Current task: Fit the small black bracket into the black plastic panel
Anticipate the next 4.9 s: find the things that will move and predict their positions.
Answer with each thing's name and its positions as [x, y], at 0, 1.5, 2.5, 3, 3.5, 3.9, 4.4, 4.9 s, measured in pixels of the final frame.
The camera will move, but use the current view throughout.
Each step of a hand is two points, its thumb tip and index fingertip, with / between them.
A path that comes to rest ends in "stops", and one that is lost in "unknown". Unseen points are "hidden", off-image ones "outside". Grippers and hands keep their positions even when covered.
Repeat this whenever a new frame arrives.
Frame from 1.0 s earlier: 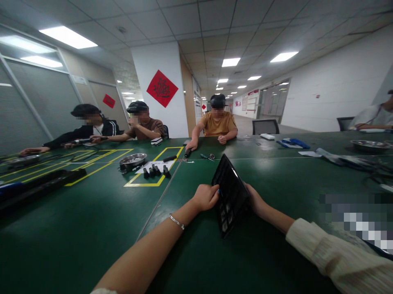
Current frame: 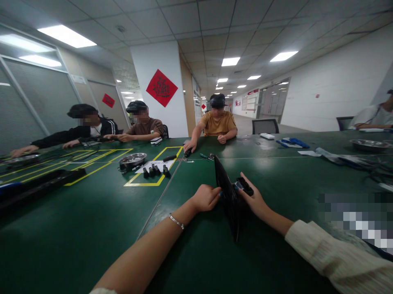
glossy black plastic panel: [228, 197] [225, 204] [221, 210] [221, 215] [220, 213] [221, 213] [218, 212] [217, 208]
small black bracket: [243, 187] [238, 187] [233, 189] [226, 192] [226, 192] [227, 192] [226, 191] [222, 189]
right hand: [238, 188]/[242, 173] [237, 191]/[240, 174] [231, 197]/[233, 179] [226, 201]/[224, 182] [225, 200]/[225, 182] [227, 201]/[225, 181] [219, 233]/[212, 211] [215, 237]/[205, 216]

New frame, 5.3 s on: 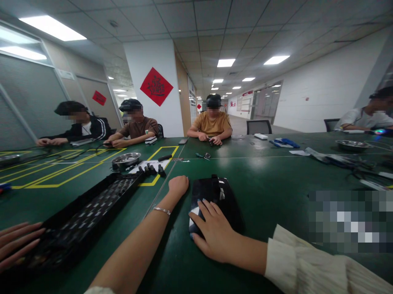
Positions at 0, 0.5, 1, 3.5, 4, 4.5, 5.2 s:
glossy black plastic panel: [215, 206] [214, 203] [223, 189] hidden [316, 174] stops
small black bracket: [218, 188] [217, 185] [224, 176] hidden hidden [268, 150] [198, 217]
right hand: [192, 238]/[190, 215] [185, 228]/[186, 212] [198, 205]/[199, 188] unknown

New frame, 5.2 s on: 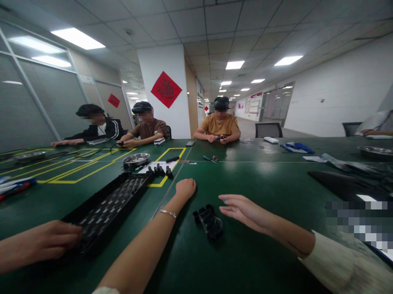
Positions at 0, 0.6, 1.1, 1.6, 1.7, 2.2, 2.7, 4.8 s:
glossy black plastic panel: [343, 187] [343, 187] [340, 185] [346, 174] [347, 171] [327, 160] [242, 186] [246, 214]
right hand: [224, 202]/[220, 196] [321, 178]/[337, 174] [338, 189]/[343, 187] unknown

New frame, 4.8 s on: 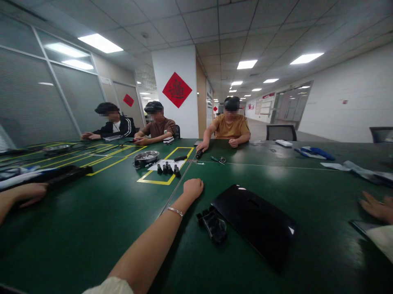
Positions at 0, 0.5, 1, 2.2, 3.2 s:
small black bracket: [212, 224] [212, 224] [212, 224] [206, 223] [252, 181]

